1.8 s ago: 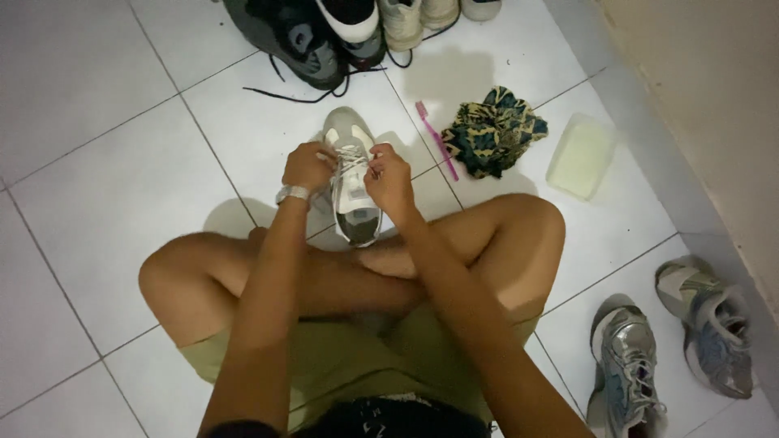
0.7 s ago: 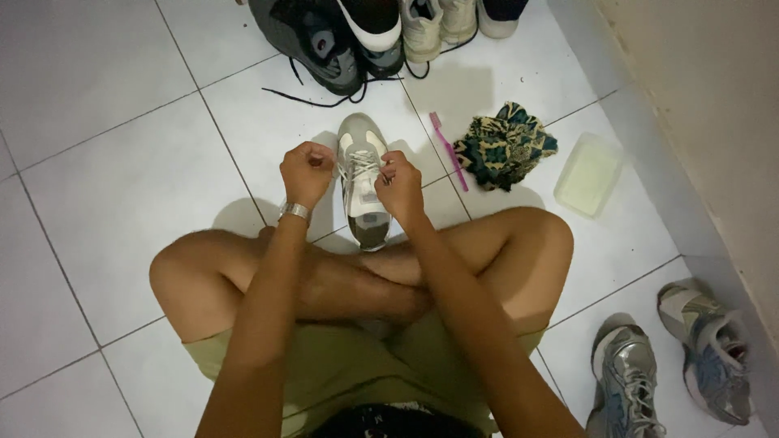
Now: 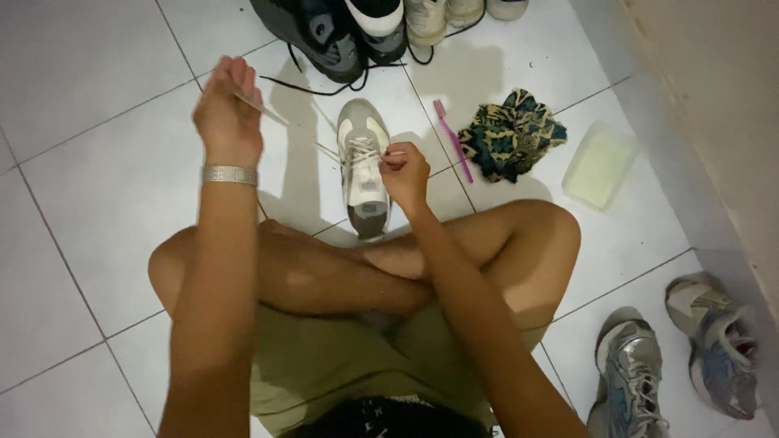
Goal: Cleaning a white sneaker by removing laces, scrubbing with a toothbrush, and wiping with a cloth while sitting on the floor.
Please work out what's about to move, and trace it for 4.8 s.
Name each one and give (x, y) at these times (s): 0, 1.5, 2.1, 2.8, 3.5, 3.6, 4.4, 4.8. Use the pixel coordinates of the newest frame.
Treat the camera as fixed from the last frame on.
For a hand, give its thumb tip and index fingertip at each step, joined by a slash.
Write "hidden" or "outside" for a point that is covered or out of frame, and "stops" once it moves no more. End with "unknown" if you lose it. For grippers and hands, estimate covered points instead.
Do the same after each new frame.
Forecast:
white shoelace: (341, 153) (340, 151) (359, 153) (355, 153) (370, 156) (369, 152) (359, 155) (360, 156)
left hand: (226, 76)/(228, 58) (263, 114)/(263, 101) (358, 163)/(360, 158) (331, 123)/(326, 116) (367, 152)/(374, 152) (368, 167)/(373, 167) (360, 175)/(361, 177) (359, 173)/(362, 174)
right hand: (383, 166)/(387, 153) (378, 163)/(385, 159) (380, 175)/(384, 168) stops

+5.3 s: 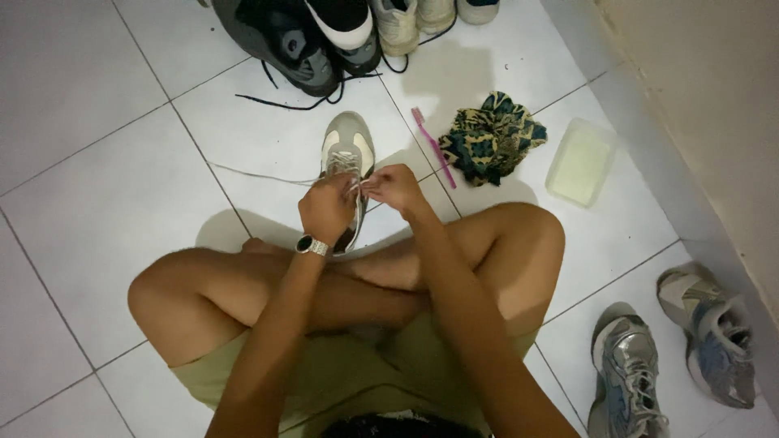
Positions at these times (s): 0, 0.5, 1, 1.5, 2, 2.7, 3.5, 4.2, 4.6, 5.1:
left hand: (353, 191)/(349, 175) (321, 204)/(317, 195) (323, 196)/(323, 195) (324, 196)/(326, 192) (327, 199)/(330, 195) (325, 194)/(331, 192) (321, 191)/(327, 190) (246, 179)/(250, 174) (312, 168)/(316, 174) (224, 113)/(232, 99)
right hand: (371, 179)/(371, 175) (519, 131)/(507, 132) (362, 169)/(368, 179) (421, 118)/(411, 124) (354, 175)/(350, 176) (343, 184)/(344, 188) (355, 191)/(347, 181) (375, 186)/(379, 175) (375, 187)/(379, 181) (378, 191)/(378, 184)

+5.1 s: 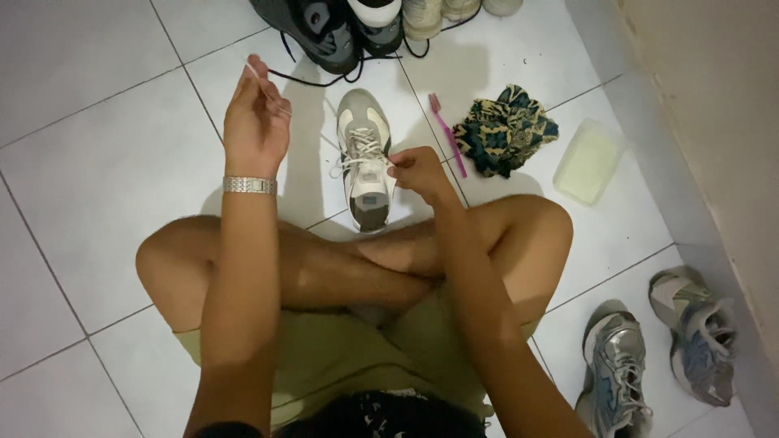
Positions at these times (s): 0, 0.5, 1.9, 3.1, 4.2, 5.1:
white sneaker with dark stripes: (365, 161) (368, 159) (370, 160) (370, 158) (386, 158) (386, 158)
white shoelace: (358, 151) (368, 147) (376, 150) (378, 147) (394, 151) (397, 151)
left hand: (253, 73)/(260, 60) (377, 175)/(375, 169) (361, 171)/(359, 170) (382, 168)/(380, 160) (327, 156)/(324, 149) (276, 132)/(288, 130)
right hand: (392, 171)/(392, 165) (394, 169)/(397, 163) (392, 168)/(395, 163) (393, 163)/(397, 161) (528, 109)/(520, 98) (528, 110)/(530, 109)

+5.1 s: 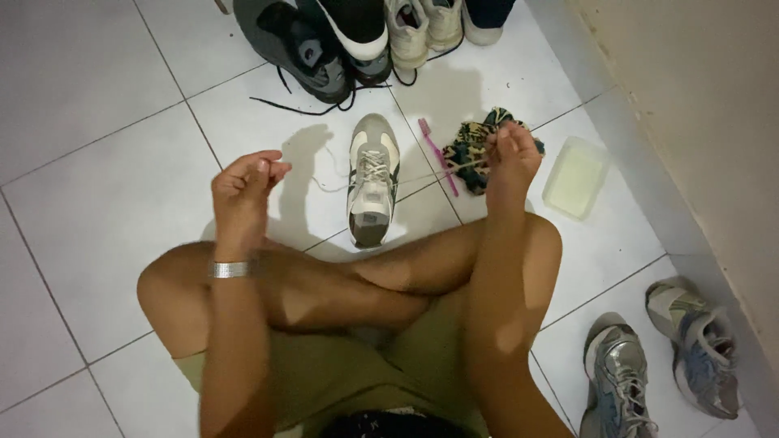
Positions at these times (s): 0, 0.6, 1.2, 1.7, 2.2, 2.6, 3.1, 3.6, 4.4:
white sneaker with dark stripes: (372, 180) (372, 176) (361, 181) (373, 176) (375, 183) (358, 188) stops
green patterned cloth: (482, 146) (482, 146) (482, 146) (482, 157) (431, 139) (364, 153) (354, 173) (367, 142) (360, 157)
white shoelace: (375, 170) (343, 178) stops
left hand: (265, 159)/(277, 157) (357, 197)/(345, 182) (355, 200)/(338, 184) (409, 204)/(375, 191) (380, 209)/(372, 191) (351, 180)/(350, 170) (346, 181)/(345, 175) stops
right hand: (501, 132)/(503, 130) (389, 182)/(390, 171) (412, 161)/(420, 149) (484, 151)/(493, 149) (434, 120)/(456, 107) (375, 171)/(366, 165) (374, 183)/(366, 181) (387, 160)/(392, 161) (383, 178)/(376, 175)

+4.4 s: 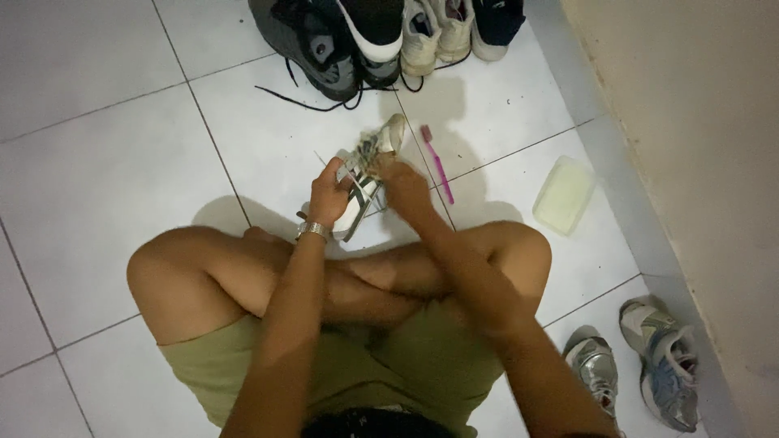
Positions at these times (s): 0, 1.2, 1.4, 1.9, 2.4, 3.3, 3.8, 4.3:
white sneaker with dark stripes: (365, 180) (361, 181) (360, 178) (357, 170) (359, 156) (355, 164) stops
green patterned cloth: (369, 153) (371, 155) (368, 151) (339, 192) (348, 168) (352, 162) (345, 188) (344, 189)
left hand: (347, 179)/(350, 171) (310, 168)/(325, 165) (232, 159)/(252, 160) (327, 197)/(327, 203) (330, 187)/(342, 185) (330, 189)/(341, 205) (329, 187)/(339, 196) (332, 193)/(342, 194)
right hand: (385, 177)/(378, 174) (393, 174)/(378, 169) (389, 173)/(375, 166) (359, 204)/(350, 197) (371, 194)/(352, 183) (376, 188)/(366, 174) (364, 209)/(350, 194) (362, 198)/(356, 198)

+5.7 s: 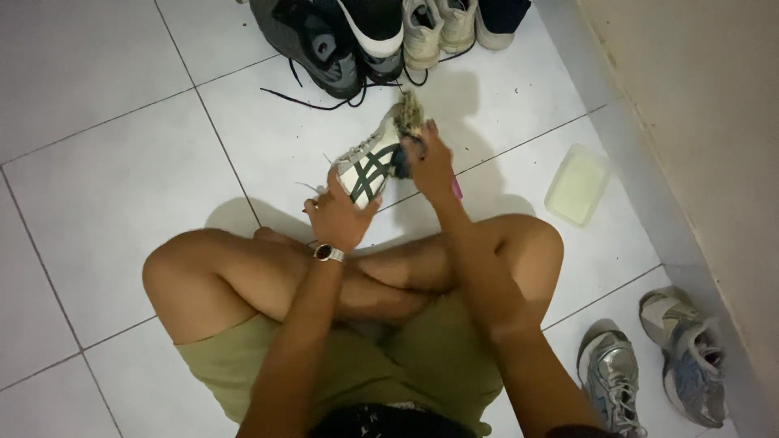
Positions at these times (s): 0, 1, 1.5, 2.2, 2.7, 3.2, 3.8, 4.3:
white sneaker with dark stripes: (365, 170) (349, 173) (343, 183) (346, 181) stops
green patterned cloth: (408, 128) (354, 178) (374, 159) (382, 154) (386, 158) (395, 161) (386, 185) (392, 177)
left hand: (374, 198)/(335, 170) (357, 191)/(327, 159) (374, 177)/(341, 166) (370, 179)/(352, 163) (375, 184)/(359, 161) stops
right hand: (405, 145)/(408, 134) (375, 192)/(372, 186) (383, 162)/(385, 147) (383, 155)/(384, 145) (377, 168)/(383, 170) (387, 175)/(396, 173) (387, 178)/(392, 181) (397, 174)/(390, 177)

